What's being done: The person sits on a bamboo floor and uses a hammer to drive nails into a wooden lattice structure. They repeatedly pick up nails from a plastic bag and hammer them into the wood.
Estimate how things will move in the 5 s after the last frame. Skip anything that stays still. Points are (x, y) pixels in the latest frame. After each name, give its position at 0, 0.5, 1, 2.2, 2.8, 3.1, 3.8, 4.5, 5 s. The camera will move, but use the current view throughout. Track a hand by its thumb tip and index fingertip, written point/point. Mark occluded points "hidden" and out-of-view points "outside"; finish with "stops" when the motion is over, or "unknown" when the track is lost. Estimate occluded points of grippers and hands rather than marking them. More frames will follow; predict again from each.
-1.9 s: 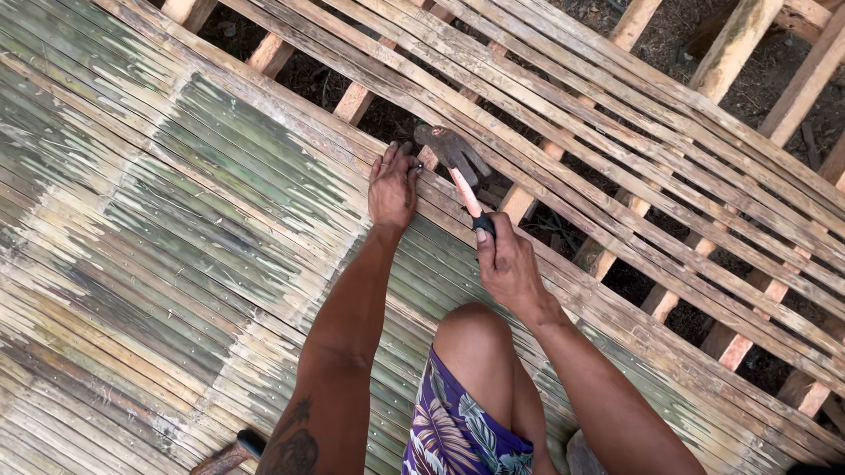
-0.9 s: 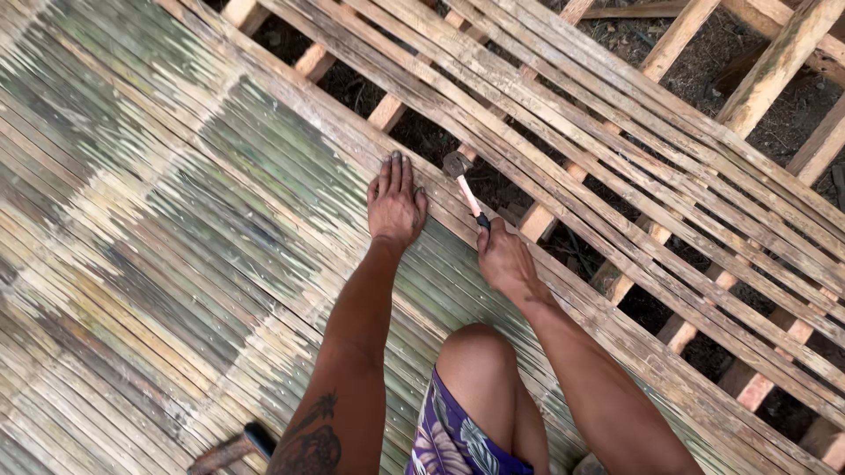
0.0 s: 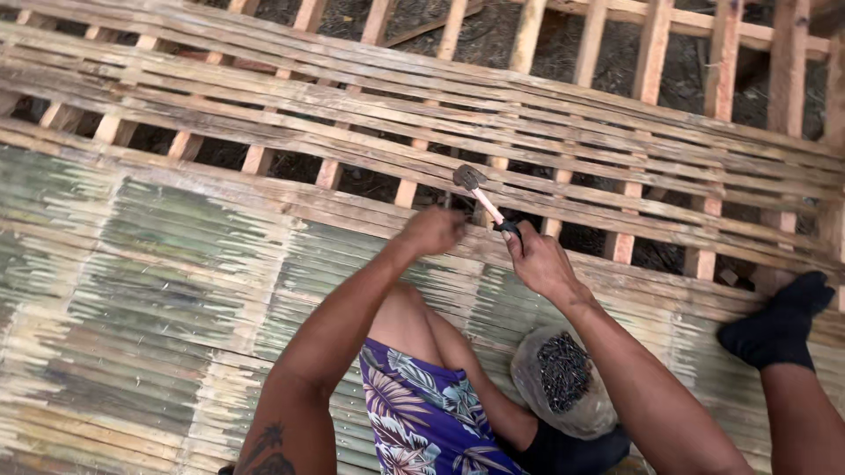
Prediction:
claw hammer with pale handle and black grip: (487, 206) (607, 249) (599, 255) (458, 205) (348, 173) (291, 154) (240, 146) (222, 147) (274, 148)
left hand: (464, 231)/(459, 231) (556, 363)/(551, 362) (559, 363)/(553, 361) (498, 307)/(499, 300) (255, 164)/(245, 148) (260, 162)/(258, 159) (256, 178)/(237, 154) (256, 172)/(237, 151) (253, 171)/(232, 149)
right hand: (508, 233)/(518, 234) (622, 286)/(624, 287) (616, 294)/(617, 296) (477, 234)/(488, 238) (373, 191)/(381, 196) (315, 172)/(318, 170) (297, 167)/(270, 145) (269, 157)/(267, 150) (299, 164)/(313, 168)

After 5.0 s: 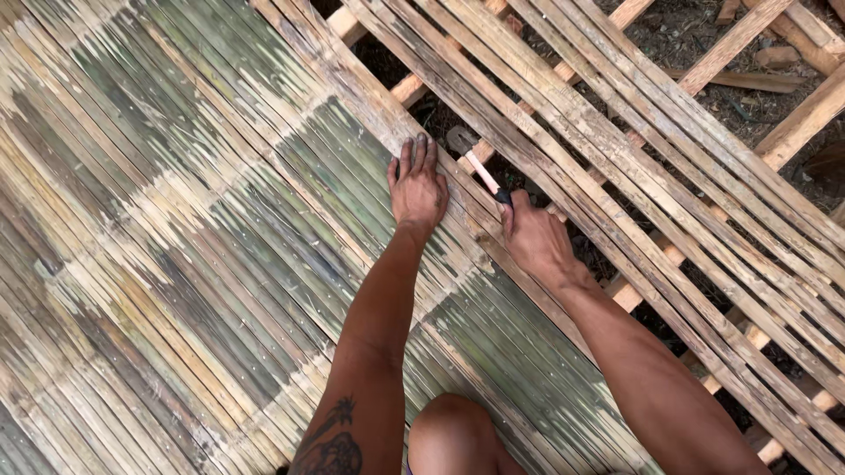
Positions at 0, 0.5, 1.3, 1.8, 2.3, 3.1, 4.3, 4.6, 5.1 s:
claw hammer with pale handle and black grip: (482, 172) (516, 190) (666, 314) (679, 371) (615, 308) (403, 90) (537, 181) (693, 300) outside
left hand: (437, 169)/(429, 132) (435, 171)/(427, 135) (610, 442)/(603, 437) outside/(573, 473) (587, 407)/(607, 401) (376, 84)/(374, 80) (446, 197)/(453, 163) (618, 447)/(632, 436) outside
right hand: (501, 207)/(510, 215) (513, 206)/(515, 208) (669, 362)/(665, 361) (679, 418)/(674, 413) (623, 352)/(621, 353) (430, 142)/(432, 126) (545, 231)/(551, 232) (681, 354)/(684, 351) outside

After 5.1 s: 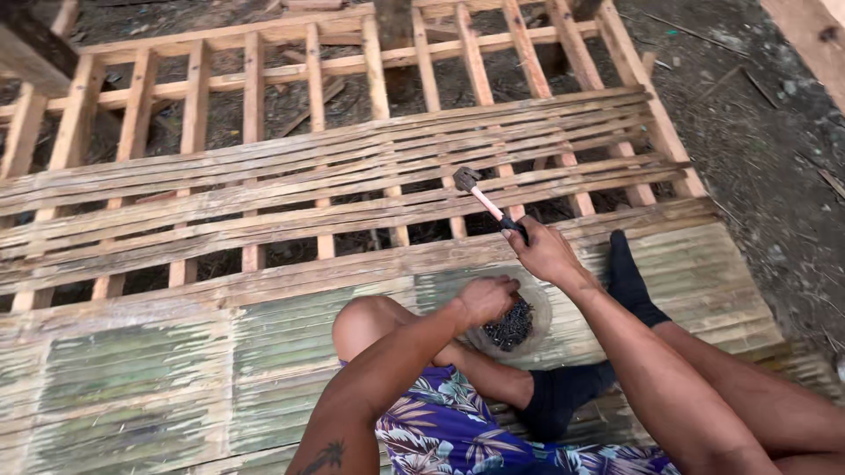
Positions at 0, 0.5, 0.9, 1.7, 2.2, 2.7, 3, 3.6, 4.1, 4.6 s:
claw hammer with pale handle and black grip: (487, 205) (558, 219) (582, 221) (597, 231) (604, 226) (607, 226) (622, 223) (638, 219) (619, 200) (637, 220)
long bamboo slat: (323, 228) (323, 228) (323, 228) (323, 228) (430, 208) (430, 224) (427, 224) (471, 219) stops
left hand: (502, 306)/(502, 304) (517, 322)/(516, 317) (511, 316)/(503, 316) (545, 198)/(551, 194) (534, 205)/(540, 197) (535, 209)/(539, 204) (544, 194)/(547, 192) (588, 187)/(593, 185) (593, 190)/(593, 186) (566, 212)/(566, 195)
right hand: (507, 237)/(517, 233) (567, 246)/(572, 253) (588, 254)/(592, 260) (594, 257)/(593, 268) (596, 250)/(596, 261) (600, 249)/(600, 259) (610, 244)/(610, 254) (628, 240)/(628, 249) (619, 223)/(620, 228) (627, 243)/(630, 250)

